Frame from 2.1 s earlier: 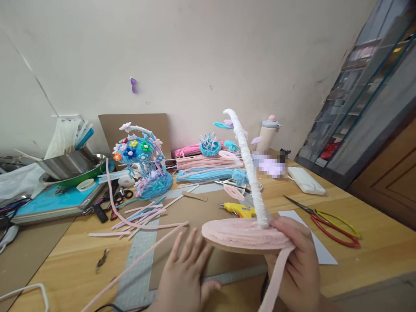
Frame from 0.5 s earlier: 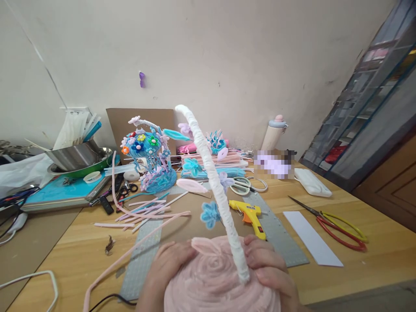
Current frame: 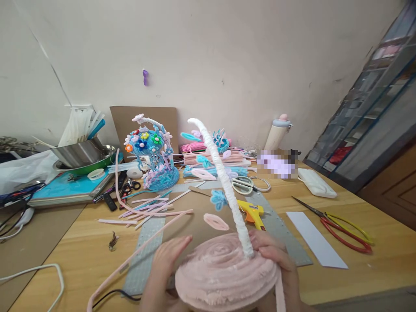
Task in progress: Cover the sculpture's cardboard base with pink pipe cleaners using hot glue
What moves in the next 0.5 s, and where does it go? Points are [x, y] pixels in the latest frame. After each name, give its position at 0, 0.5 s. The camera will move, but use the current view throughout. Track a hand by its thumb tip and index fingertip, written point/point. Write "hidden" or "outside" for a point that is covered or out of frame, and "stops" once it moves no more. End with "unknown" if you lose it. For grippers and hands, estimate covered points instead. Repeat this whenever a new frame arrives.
pink round-base sculpture with white stem: [228, 269] [230, 243]
left hand: [195, 275]/[191, 242] [184, 254]/[185, 256]
right hand: [261, 274]/[258, 253] [252, 247]/[258, 233]

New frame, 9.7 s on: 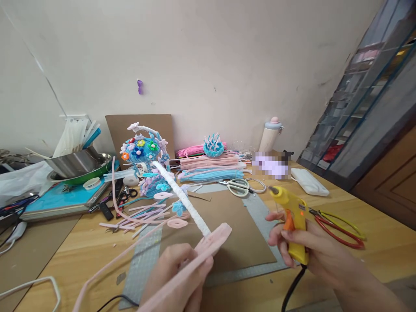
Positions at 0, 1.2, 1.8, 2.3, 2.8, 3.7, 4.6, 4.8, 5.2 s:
yellow hot glue gun: [292, 212] [288, 245] [285, 241] [285, 249] [281, 264] [271, 287] [318, 245] [271, 216] [246, 214]
long pink pipe cleaner: [166, 291] [138, 269] [136, 265] [136, 265] [134, 267] [133, 268] [133, 266] [132, 267] [131, 273]
left hand: [193, 271]/[205, 259] [200, 248]/[217, 226] [198, 247]/[196, 221] [199, 247]/[197, 217] [200, 248]/[200, 217] [197, 250]/[203, 218] [199, 248]/[193, 218] [199, 248]/[191, 218] [196, 251]/[193, 226]
right hand: [283, 229]/[271, 221] [268, 248]/[264, 249] [267, 246]/[265, 248] [264, 253]/[265, 258] [260, 260]/[266, 270] [253, 277]/[269, 297] [292, 236]/[282, 236] [263, 219]/[260, 216] [254, 219]/[257, 221]

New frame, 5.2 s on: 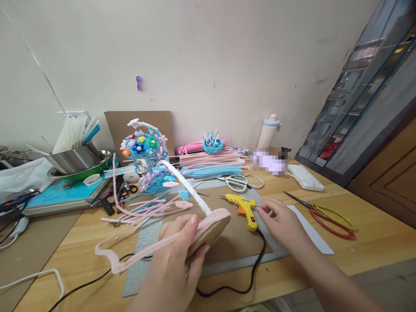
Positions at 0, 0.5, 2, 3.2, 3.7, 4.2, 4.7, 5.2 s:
pink round-base sculpture with white stem: [209, 230] [203, 235] [199, 235] [199, 234] [204, 234] [205, 235] [208, 238] [210, 240]
long pink pipe cleaner: [135, 257] [133, 253] [113, 273] [126, 260] [128, 258] [129, 257] [132, 257] [136, 255]
left hand: [196, 240]/[193, 214] [192, 247]/[178, 218] [166, 256]/[152, 243] [174, 256]/[166, 256] [179, 257]/[171, 258] [182, 257]/[173, 256] [184, 256]/[177, 254] [190, 258]/[187, 257]
right hand: [251, 211]/[254, 214] [219, 226]/[213, 205] [229, 223]/[219, 223] [224, 221]/[223, 224] [227, 212]/[230, 210] [223, 220]/[217, 219] [226, 221]/[221, 227] [224, 231]/[221, 238]

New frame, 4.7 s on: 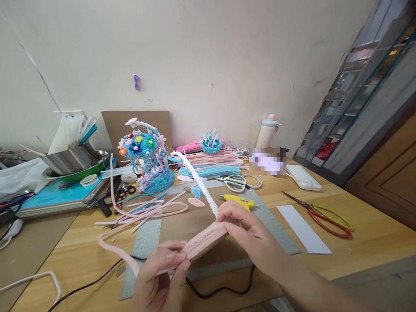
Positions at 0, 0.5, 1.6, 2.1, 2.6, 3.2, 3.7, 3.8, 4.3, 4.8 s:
long pink pipe cleaner: [129, 260] [133, 258] [136, 257] [133, 257] [133, 258] [135, 260] [136, 257] [136, 257] [137, 261] [137, 258]
left hand: [182, 258]/[175, 257] [188, 260]/[184, 259] [192, 258]/[190, 257] [186, 262]/[183, 261] [183, 259]/[184, 273] [186, 258]/[186, 281] [185, 255]/[184, 276] [186, 255]/[185, 276] [188, 261]/[193, 280] [191, 255]/[191, 278]
right hand: [224, 223]/[220, 229] [223, 233]/[219, 240] [219, 240]/[221, 237] [219, 230]/[215, 236] [230, 215]/[230, 210] [233, 216]/[229, 215] [231, 218]/[225, 216] [231, 218]/[225, 217] [220, 236]/[211, 240] [216, 233]/[209, 242]

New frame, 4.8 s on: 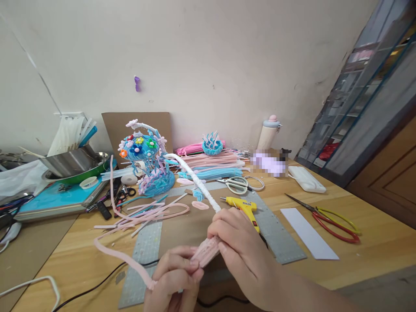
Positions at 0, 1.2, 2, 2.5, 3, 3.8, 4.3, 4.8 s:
pink round-base sculpture with white stem: [208, 250] [217, 242] [211, 242] [215, 244] [210, 247] [205, 243] [204, 243] [210, 239]
long pink pipe cleaner: [137, 267] [133, 274] [129, 274] [131, 275] [131, 275] [131, 272] [131, 273] [128, 275]
left hand: [194, 263]/[194, 289] [196, 267]/[193, 282] [189, 267]/[187, 280] [192, 270]/[193, 286] [196, 268]/[193, 284] [190, 264]/[189, 276] [190, 264]/[190, 276] [189, 266]/[189, 281]
right hand: [220, 240]/[212, 249] [236, 251]/[226, 240] [232, 258]/[212, 244] [238, 257]/[237, 224] [231, 262]/[209, 237] [232, 256]/[205, 232] [232, 258]/[205, 231] [240, 241]/[230, 219]

